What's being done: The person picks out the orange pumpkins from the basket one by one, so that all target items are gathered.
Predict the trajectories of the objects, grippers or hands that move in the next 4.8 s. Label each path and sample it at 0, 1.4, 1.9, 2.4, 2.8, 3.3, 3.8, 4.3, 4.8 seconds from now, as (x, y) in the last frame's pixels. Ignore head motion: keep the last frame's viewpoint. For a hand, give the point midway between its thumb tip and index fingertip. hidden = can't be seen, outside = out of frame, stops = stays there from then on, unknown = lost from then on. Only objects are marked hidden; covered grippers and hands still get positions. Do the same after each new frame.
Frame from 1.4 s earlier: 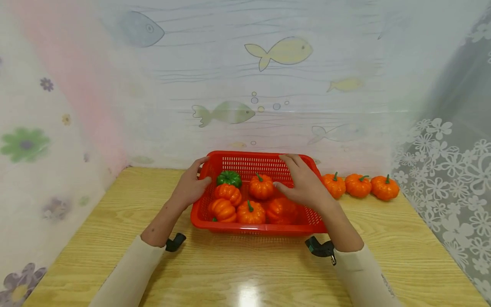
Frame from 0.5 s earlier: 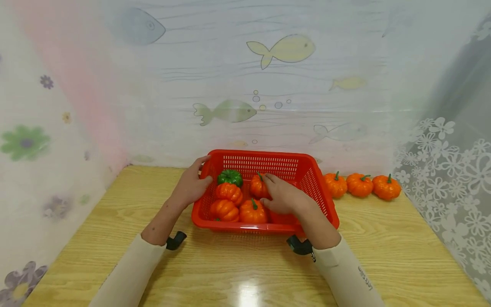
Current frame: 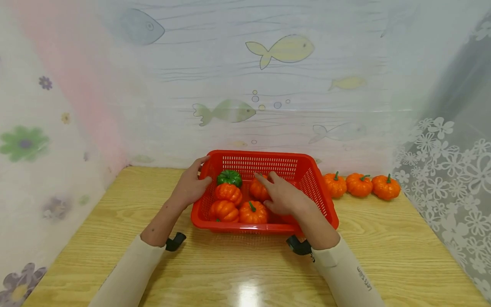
small orange pumpkin: (260, 188) (265, 194) (265, 193) (269, 189) (280, 186) (299, 188) (330, 187) (352, 194) (351, 200)
right hand: (257, 189) (260, 196) (261, 191) (264, 187) (274, 185) (295, 188) (324, 187) (346, 194) (342, 199)

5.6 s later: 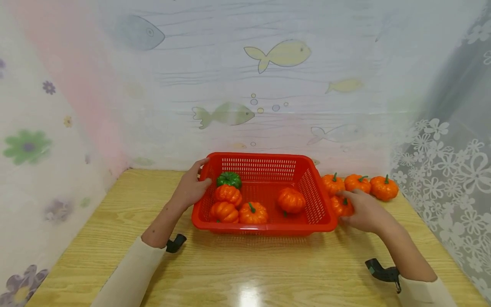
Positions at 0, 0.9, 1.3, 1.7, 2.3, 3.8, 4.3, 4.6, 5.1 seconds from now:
right hand: (335, 208) (332, 204) (331, 196) (322, 194) (303, 197) (285, 202) (284, 201) (285, 198) (290, 192)

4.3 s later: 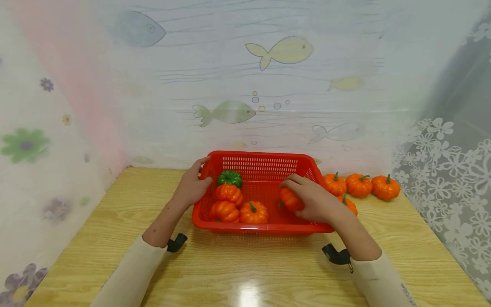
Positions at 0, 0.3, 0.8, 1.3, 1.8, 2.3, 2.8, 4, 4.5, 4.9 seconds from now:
small orange pumpkin: (292, 197) (295, 196) (298, 192) (312, 194) (328, 193) (346, 188) (360, 188) (371, 208) stops
right hand: (285, 201) (287, 198) (291, 192) (306, 194) (323, 193) (339, 184) (355, 187) (369, 207) stops

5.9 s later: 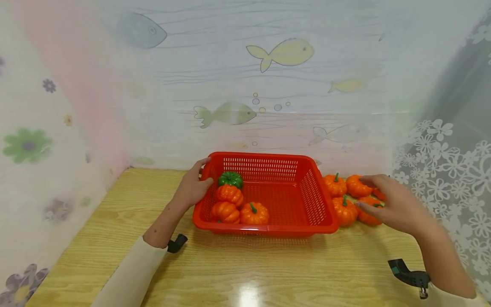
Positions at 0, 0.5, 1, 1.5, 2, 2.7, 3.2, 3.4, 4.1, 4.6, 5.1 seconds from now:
small orange pumpkin: (255, 214) (255, 214) (255, 214) (255, 214) (255, 214) (255, 214) (255, 214) (253, 213) (256, 211) (264, 209) (273, 206)
right hand: (354, 192) (330, 194) (299, 201) (283, 204) (267, 207) (252, 208) (249, 212) (251, 213) (254, 211) (262, 209) (271, 206)

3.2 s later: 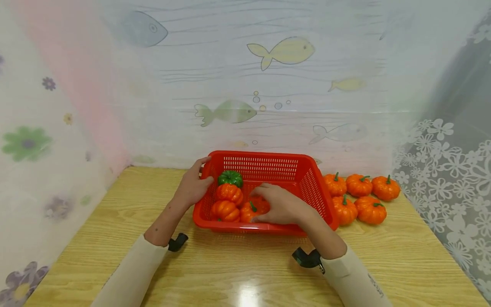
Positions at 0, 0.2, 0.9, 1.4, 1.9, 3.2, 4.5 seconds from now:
small orange pumpkin: (253, 212) (253, 212) (256, 210) (265, 208) (273, 205) (330, 200) (379, 199)
right hand: (249, 210) (251, 211) (254, 210) (262, 207) (271, 204) (331, 200) (381, 196)

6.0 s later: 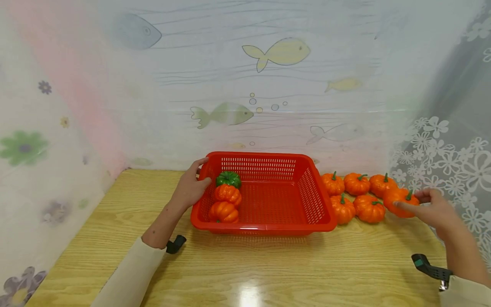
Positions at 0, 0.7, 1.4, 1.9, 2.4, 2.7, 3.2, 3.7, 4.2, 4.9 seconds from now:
right hand: (406, 200) (402, 205) (402, 201) (398, 190) (382, 184) (371, 185) (336, 189) (304, 193) (278, 196) (237, 201)

